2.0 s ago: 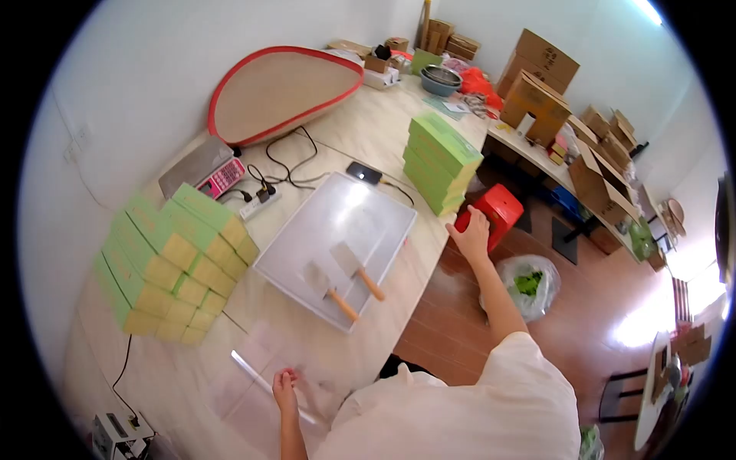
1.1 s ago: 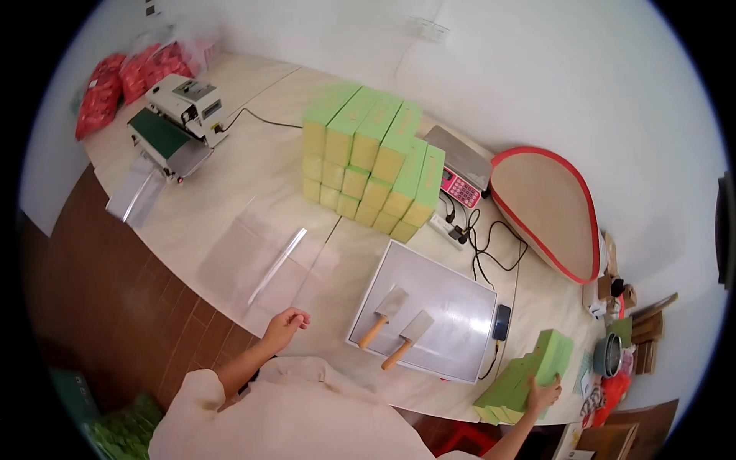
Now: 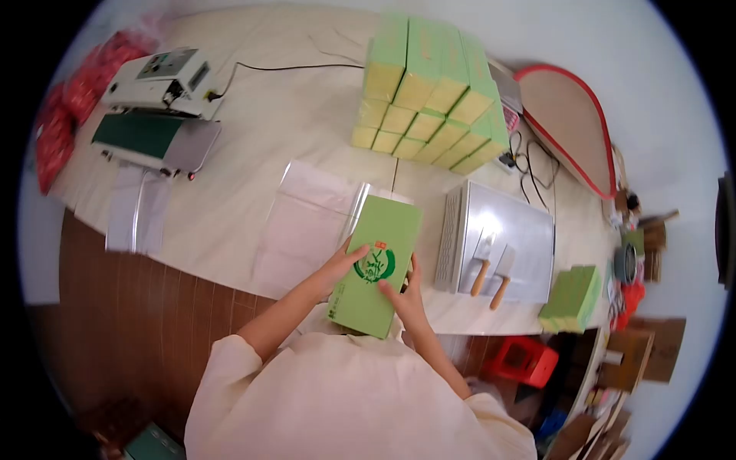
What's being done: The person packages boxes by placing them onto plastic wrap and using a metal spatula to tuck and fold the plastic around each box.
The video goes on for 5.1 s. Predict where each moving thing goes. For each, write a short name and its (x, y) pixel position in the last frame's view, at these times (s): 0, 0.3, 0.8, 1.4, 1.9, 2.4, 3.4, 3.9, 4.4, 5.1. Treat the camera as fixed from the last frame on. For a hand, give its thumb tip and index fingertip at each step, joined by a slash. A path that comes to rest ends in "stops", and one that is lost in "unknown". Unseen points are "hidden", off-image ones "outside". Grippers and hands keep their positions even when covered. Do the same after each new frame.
long green box with yellow ends: (375, 264) (361, 258) (327, 218) (323, 221) (334, 225) (333, 224) (336, 231) stops
left hand: (365, 243)/(371, 240) (317, 243)/(317, 233) (290, 252)/(281, 218) (292, 252)/(293, 228) (282, 248)/(272, 221) (279, 246)/(285, 222) (273, 264)/(273, 268) (282, 256)/(278, 266) (273, 252)/(273, 267) (294, 242)/(294, 232)
right hand: (381, 281)/(411, 251) (361, 277)/(398, 258) (318, 243)/(345, 215) (315, 243)/(340, 214) (322, 242)/(349, 216) (319, 242)/(345, 214) (291, 258)/(297, 235) (287, 272)/(289, 254) (287, 260)/(290, 258) (315, 284)/(316, 294)

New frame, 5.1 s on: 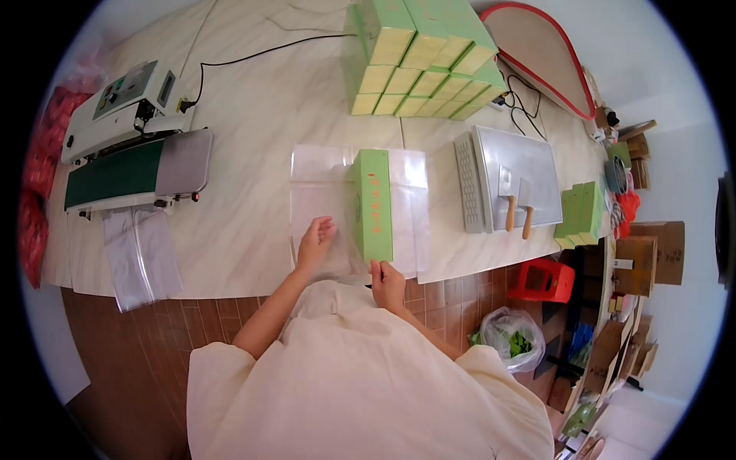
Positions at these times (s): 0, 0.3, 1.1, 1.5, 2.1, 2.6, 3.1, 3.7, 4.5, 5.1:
long green box with yellow ends: (373, 205) (374, 206) (373, 201) (428, 186) (374, 227) (395, 233) (389, 237) (385, 239) (375, 218) (373, 218)
clear plastic wrap sheet: (343, 215) (343, 215) (338, 214) (346, 214) (361, 219) (367, 216) (365, 214) (369, 221) stops
left hand: (332, 228)/(327, 218) (365, 223)/(351, 208) (356, 236)/(358, 230) (331, 225)/(337, 226) (295, 201)/(309, 202) (308, 213)/(308, 218) (331, 170)/(326, 179) (354, 197)/(352, 199) (349, 221)/(359, 205) (351, 239)/(355, 210)
right hand: (372, 262)/(374, 271) (383, 273)/(382, 279) (362, 219)/(379, 187) (438, 202)/(451, 168) (393, 242)/(365, 228) (405, 248)/(381, 239) (399, 255)/(373, 241) (396, 257)/(371, 239) (387, 235)/(374, 216) (425, 210)/(445, 202)

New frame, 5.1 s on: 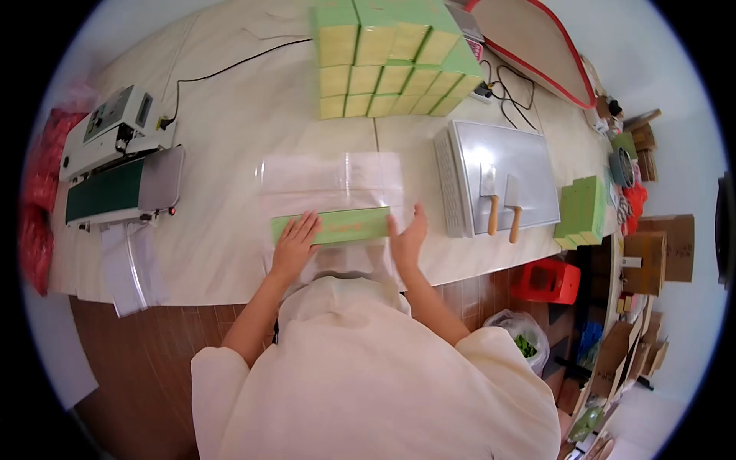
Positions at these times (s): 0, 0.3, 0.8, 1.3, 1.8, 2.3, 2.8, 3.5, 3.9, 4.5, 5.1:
left hand: (316, 248)/(317, 218) (317, 247)/(318, 219) (317, 251)/(320, 224) (318, 255)/(319, 227) (316, 249)/(310, 242) (306, 258)/(303, 247) (287, 254)/(286, 243) (288, 251)/(283, 240) (286, 247)/(281, 241) (286, 244)/(280, 243) (287, 237)/(281, 237)
right hand: (391, 216)/(414, 205) (389, 212)/(393, 219) (394, 218)/(395, 226) (399, 252)/(401, 246) (405, 228)/(414, 218) (367, 242)/(371, 238) (371, 241)/(374, 238) (384, 238)/(387, 234) (384, 234)/(387, 231) (386, 234)/(387, 231) (389, 226)/(390, 223)

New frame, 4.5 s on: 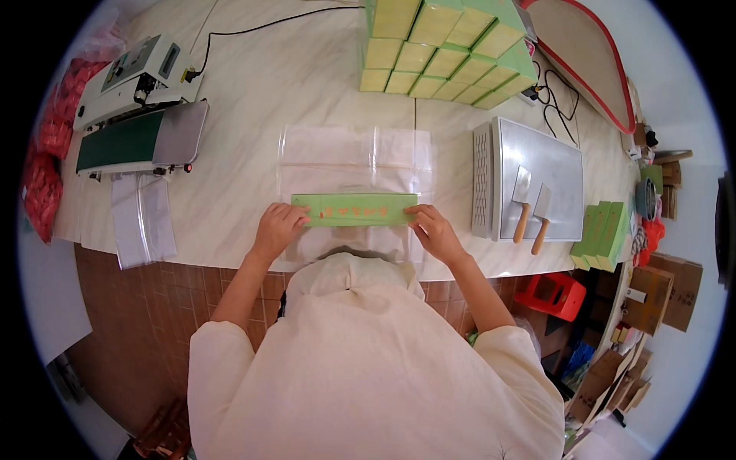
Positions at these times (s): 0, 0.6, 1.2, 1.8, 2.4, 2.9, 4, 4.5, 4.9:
right hand: (413, 224)/(415, 222) (417, 216)/(419, 213) (385, 221)/(389, 200) (401, 218)/(407, 213) (402, 216)/(409, 213) (402, 214)/(409, 212) (398, 210)/(396, 201) (335, 229)/(324, 208) (340, 228)/(329, 208)

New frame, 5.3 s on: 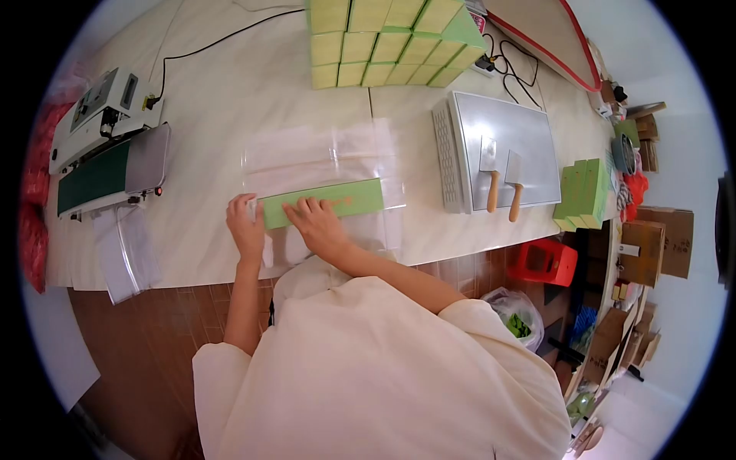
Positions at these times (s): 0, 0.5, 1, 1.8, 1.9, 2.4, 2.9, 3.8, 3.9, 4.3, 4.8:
metal spatula with wooden handle: (492, 172) (492, 172) (492, 172) (485, 165) (442, 167) (343, 208) (341, 184) (374, 215) (381, 214) (390, 205) (391, 185)
left hand: (261, 204)/(253, 196) (227, 212)/(240, 214) (283, 209)/(277, 194) (279, 205)/(274, 195) (281, 205)/(276, 196) (282, 205)/(277, 195) (282, 204)/(277, 196) (282, 205)/(276, 195) (282, 204)/(276, 195) (281, 204)/(275, 195) (263, 206)/(250, 199)
right hand: (306, 223)/(290, 204) (309, 220)/(284, 205) (307, 214)/(289, 207) (479, 173)/(485, 170) (448, 177)/(449, 168) (353, 209)/(352, 207) (348, 186)/(350, 185) (372, 226)/(382, 226) (379, 223)/(388, 224) (388, 215)/(397, 216) (390, 195)/(395, 192)

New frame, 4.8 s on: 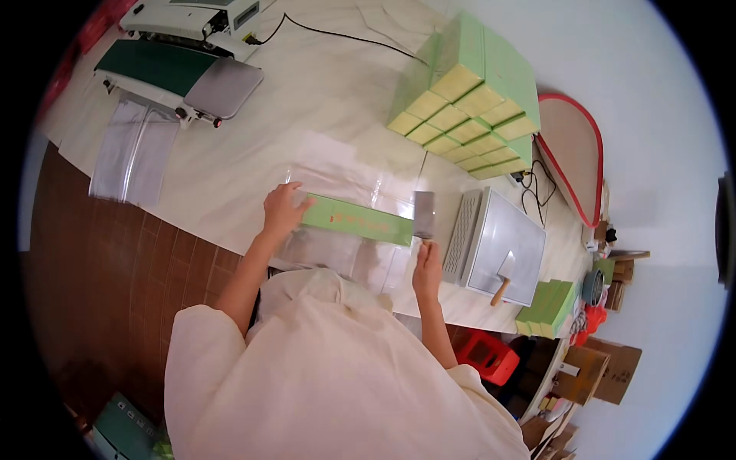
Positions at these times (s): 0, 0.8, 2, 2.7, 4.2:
long green box with yellow ends: (357, 220) (359, 222) (359, 222) (359, 222) (357, 202)
clear plastic wrap sheet: (357, 221) (356, 224) (360, 224) (357, 223) (350, 202)
metal spatula with wooden handle: (425, 238) (349, 205) (317, 215) (485, 228) (498, 251)
left hand: (310, 200)/(299, 187) (293, 198)/(296, 208) (286, 194)/(295, 206) (264, 195)/(276, 205) (323, 156)/(350, 156)
right hand: (423, 245)/(425, 245) (358, 212)/(359, 211) (318, 227)/(322, 224) (486, 231)/(482, 234) (354, 232)/(390, 208)

